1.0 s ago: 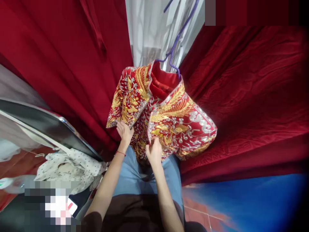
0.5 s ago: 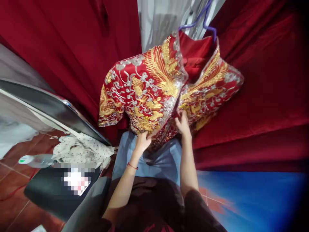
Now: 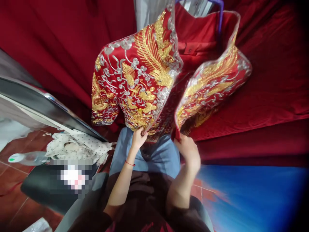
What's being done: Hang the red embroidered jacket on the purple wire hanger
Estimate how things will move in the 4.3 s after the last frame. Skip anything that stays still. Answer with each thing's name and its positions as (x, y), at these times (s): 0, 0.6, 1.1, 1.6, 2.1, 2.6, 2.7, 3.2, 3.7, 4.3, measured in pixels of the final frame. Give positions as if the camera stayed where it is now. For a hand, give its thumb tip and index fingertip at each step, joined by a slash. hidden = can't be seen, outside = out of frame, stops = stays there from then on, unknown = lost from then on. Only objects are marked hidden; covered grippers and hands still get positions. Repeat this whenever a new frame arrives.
left hand: (146, 133)/(143, 135) (148, 134)/(147, 134) (150, 126)/(151, 123) (146, 131)/(145, 130) (144, 130)/(144, 129) (147, 134)/(147, 132) (147, 134)/(147, 132) (147, 133)/(148, 133) (147, 132)/(145, 136) (147, 134)/(148, 134)
right hand: (176, 140)/(175, 141) (153, 130)/(150, 128) (155, 127)/(154, 126) (152, 134)/(153, 134) (151, 133)/(153, 134) (151, 133)/(153, 139) (150, 133)/(153, 140) (149, 135)/(153, 141) (149, 137)/(151, 137) (149, 136)/(152, 133)

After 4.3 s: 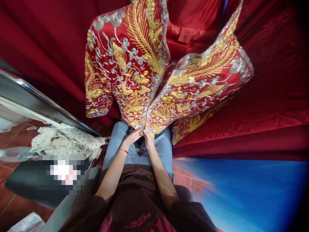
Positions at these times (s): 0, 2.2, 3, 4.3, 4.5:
right hand: (144, 130)/(147, 127) (143, 132)/(144, 136) (143, 130)/(143, 135) (150, 115)/(147, 117) (149, 118)/(145, 119)

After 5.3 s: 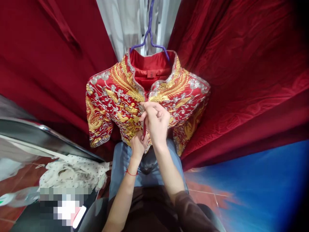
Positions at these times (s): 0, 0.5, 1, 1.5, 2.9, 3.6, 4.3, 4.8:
red embroidered jacket: (144, 106) (147, 106) (148, 107) (144, 114) (146, 107) (146, 110) (146, 104) (145, 104)
left hand: (146, 134)/(144, 139) (148, 136)/(146, 142) (147, 135)/(145, 139) (142, 86)/(147, 73) (123, 52)/(121, 54) (113, 72)/(108, 78) (116, 78)/(107, 87) (116, 78)/(107, 88)
right hand: (148, 100)/(141, 102) (148, 94)/(143, 99) (148, 88)/(155, 101) (145, 96)/(153, 103) (177, 47)/(188, 60) (185, 76)/(195, 81) (172, 73)/(188, 83) (171, 73)/(185, 83)

